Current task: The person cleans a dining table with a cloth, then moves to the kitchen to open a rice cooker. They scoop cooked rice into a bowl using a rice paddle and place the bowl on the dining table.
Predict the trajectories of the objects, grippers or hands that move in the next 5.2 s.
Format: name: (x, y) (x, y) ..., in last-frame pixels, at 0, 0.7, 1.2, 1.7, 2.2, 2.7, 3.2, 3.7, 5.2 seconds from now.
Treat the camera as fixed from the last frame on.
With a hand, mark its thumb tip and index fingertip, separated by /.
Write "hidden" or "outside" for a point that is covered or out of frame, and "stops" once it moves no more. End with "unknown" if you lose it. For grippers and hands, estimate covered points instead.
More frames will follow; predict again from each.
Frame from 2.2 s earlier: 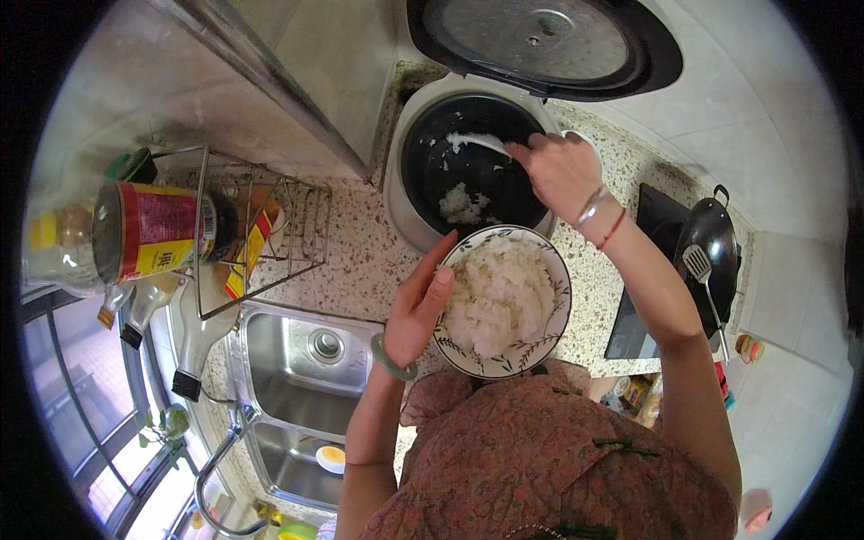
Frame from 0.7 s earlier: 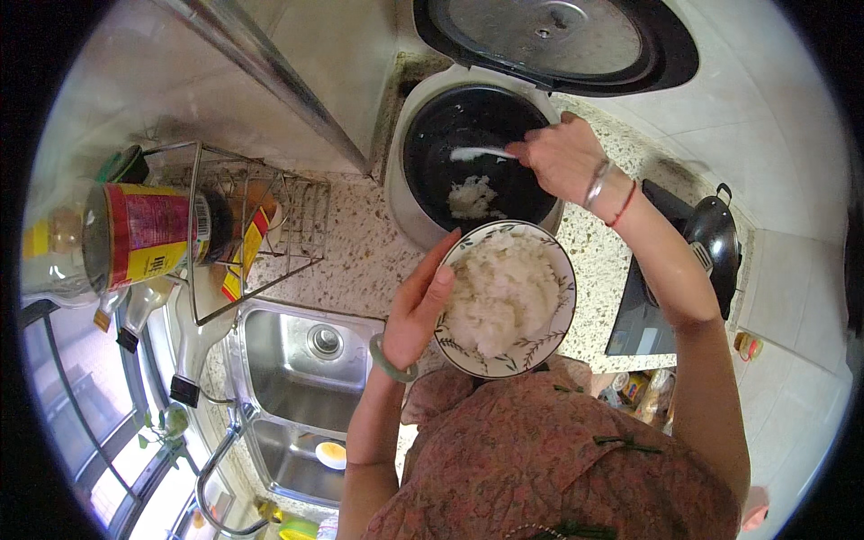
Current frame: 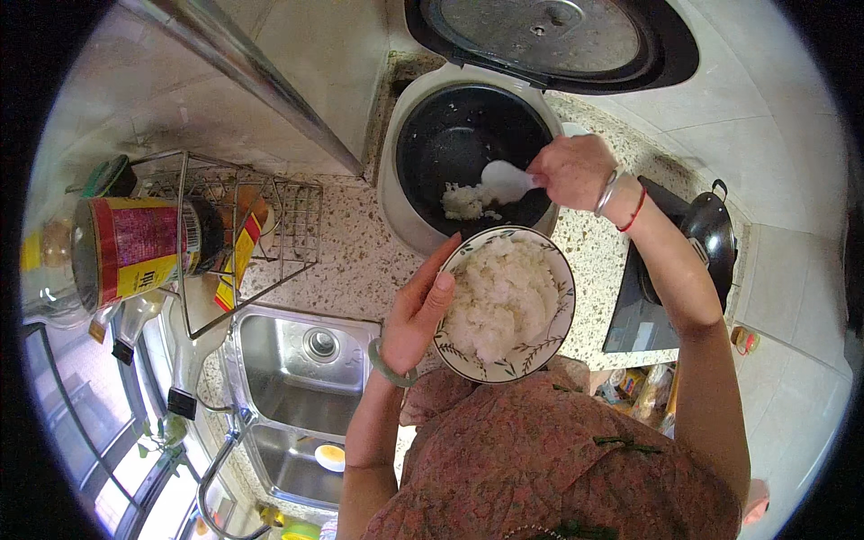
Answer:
leaf-patterned bowl of rice: (504, 304) (500, 307) (491, 296) (478, 254) (488, 249) (499, 290) (512, 314) (502, 307) (489, 301)
white plastic rice paddle: (514, 181) (458, 175) (478, 158) (530, 240) (541, 269) (554, 178) (491, 162) (457, 161) (453, 172)
left hand: (450, 274)/(453, 241) (441, 280)/(450, 249) (414, 272)/(424, 248) (387, 251)/(405, 226) (397, 250)/(413, 221) (423, 268)/(434, 240) (461, 282)/(462, 245) (445, 279)/(448, 243) (423, 276)/(429, 238)
right hand: (550, 176)/(544, 177) (485, 176)/(479, 177) (516, 166)/(503, 162) (595, 272)/(577, 245) (593, 303)/(584, 275) (601, 221)/(590, 193) (518, 162)/(515, 162) (486, 164)/(482, 163) (477, 175)/(481, 176)

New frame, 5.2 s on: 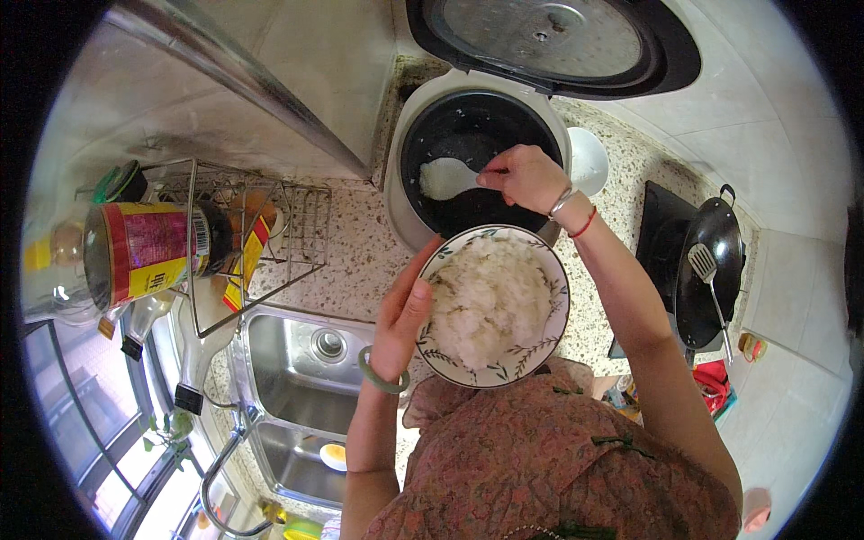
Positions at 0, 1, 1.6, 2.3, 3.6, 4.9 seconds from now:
leaf-patterned bowl of rice: (491, 306) (478, 269) (472, 326) (471, 452) (386, 522) (378, 525)
white plastic rice paddle: (458, 178) (507, 257) (488, 178) (507, 265) stops
small white bowl: (335, 456) (335, 456) (335, 456) (335, 456) (335, 456) (293, 395)
left hand: (427, 282)/(433, 244) (382, 263)/(397, 234) (378, 334)/(389, 300) (405, 456)/(407, 419) (395, 523)/(390, 511) (335, 452)/(331, 446)
right hand: (482, 181)/(486, 181) (594, 277)/(581, 256) (514, 191)/(510, 177) (512, 370)/(474, 363) (363, 508)/(365, 499) (312, 391)/(314, 388)

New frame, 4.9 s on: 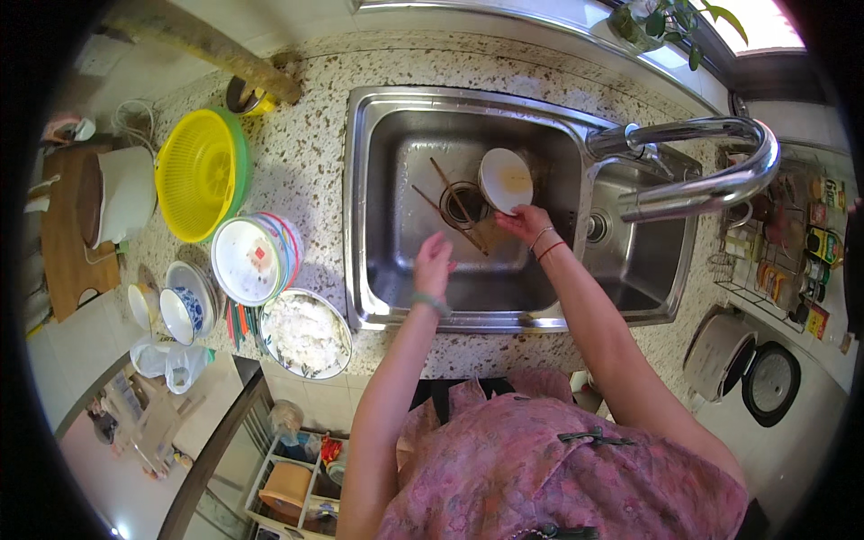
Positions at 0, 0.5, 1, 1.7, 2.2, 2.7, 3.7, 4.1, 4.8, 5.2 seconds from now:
small white bowl: (505, 181) (515, 196) (505, 218) (511, 230) (480, 228) (425, 168) stops
wooden chopsticks: (455, 209) (454, 192) (457, 238) (409, 209) (412, 213) (415, 209) (418, 234) stops
steel wool scourer: (463, 204) (466, 202) (457, 225) (404, 217) (410, 216) (412, 219) (417, 225) stops
round metal sink stopper: (740, 108) (740, 108) (740, 108) (740, 108) (740, 108) (740, 108) (740, 108) (743, 115) (761, 110) (588, 247)
left hand: (448, 243)/(438, 231) (479, 216)/(463, 197) (462, 235)/(450, 223) (422, 234)/(420, 218) (422, 229)/(416, 218) (418, 207)/(422, 206) (670, 205)/(672, 187) (732, 140)/(724, 134) (711, 168)/(706, 159) (515, 231)/(510, 222)
right hand: (510, 208)/(502, 206) (518, 222)/(516, 218) (514, 235)/(518, 235) (524, 254)/(522, 244) (499, 249)/(489, 240) (435, 190)/(433, 190) (682, 197)/(684, 183) (742, 124)/(740, 122) (763, 113)/(763, 112) (595, 249)/(596, 239)

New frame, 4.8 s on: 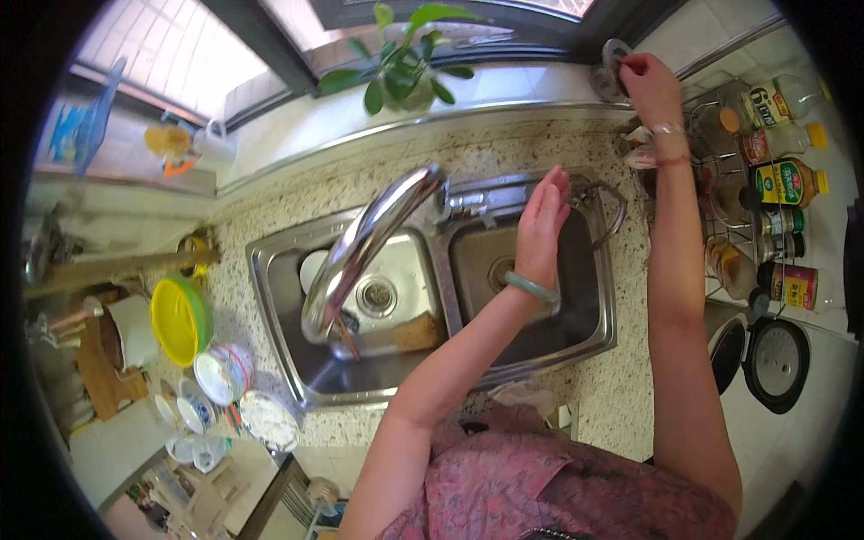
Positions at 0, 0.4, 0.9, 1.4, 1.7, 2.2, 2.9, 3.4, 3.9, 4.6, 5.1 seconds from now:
leaf-patterned bowl of rice: (270, 420) (270, 420) (270, 420) (270, 420) (270, 420) (270, 420) (270, 420) (272, 413) (283, 429) (239, 497) (216, 510)
round metal sink stopper: (616, 63) (427, 324) (387, 292) (389, 295) (392, 297) (370, 301) (370, 301) (370, 301) (370, 301) (370, 301) hidden
left hand: (545, 186)/(553, 171) (392, 317)/(399, 305) (392, 316)/(385, 305) (394, 309)/(389, 295) (390, 305)/(387, 291) (361, 323)/(374, 312) (327, 426)/(334, 412) (266, 431)/(276, 408) (272, 443)/(280, 419) (248, 509)/(245, 490) (228, 523)/(223, 510)
right hand: (617, 65)/(623, 63) (438, 324)/(437, 313) (392, 295)/(391, 290) (394, 301)/(391, 290) (393, 302)/(390, 291) (364, 331)/(363, 324) (330, 400)/(326, 385) (280, 359)/(282, 348) (295, 381)/(293, 369) (218, 467)/(222, 457) (192, 485)/(198, 481)

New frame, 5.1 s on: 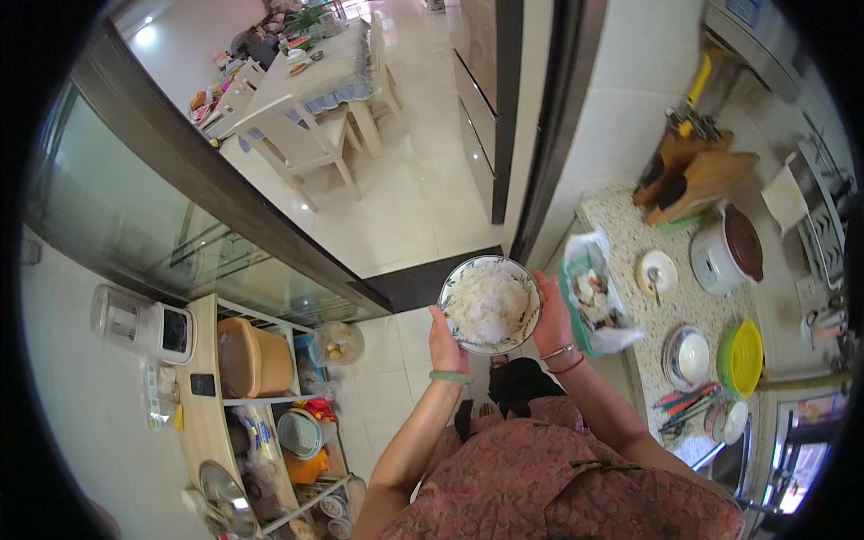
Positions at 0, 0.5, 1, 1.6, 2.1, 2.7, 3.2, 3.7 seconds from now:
leaf-patterned bowl of rice: (489, 305) (414, 182) (379, 115) (361, 82) (337, 67) (324, 72) stops
left hand: (432, 306)/(455, 295) (369, 197)/(386, 194) (346, 125)/(361, 127) (335, 91)/(347, 92) (315, 74)/(325, 75) (305, 78)/(313, 81) (300, 78)/(307, 83) (295, 73)/(301, 78)
right hand: (559, 276)/(534, 271) (462, 150)/(447, 160) (416, 91)/(410, 106) (387, 60)/(383, 74) (356, 48)/(354, 60) (338, 54)/(335, 64) (331, 57)/(327, 67) (314, 57)/(316, 68)

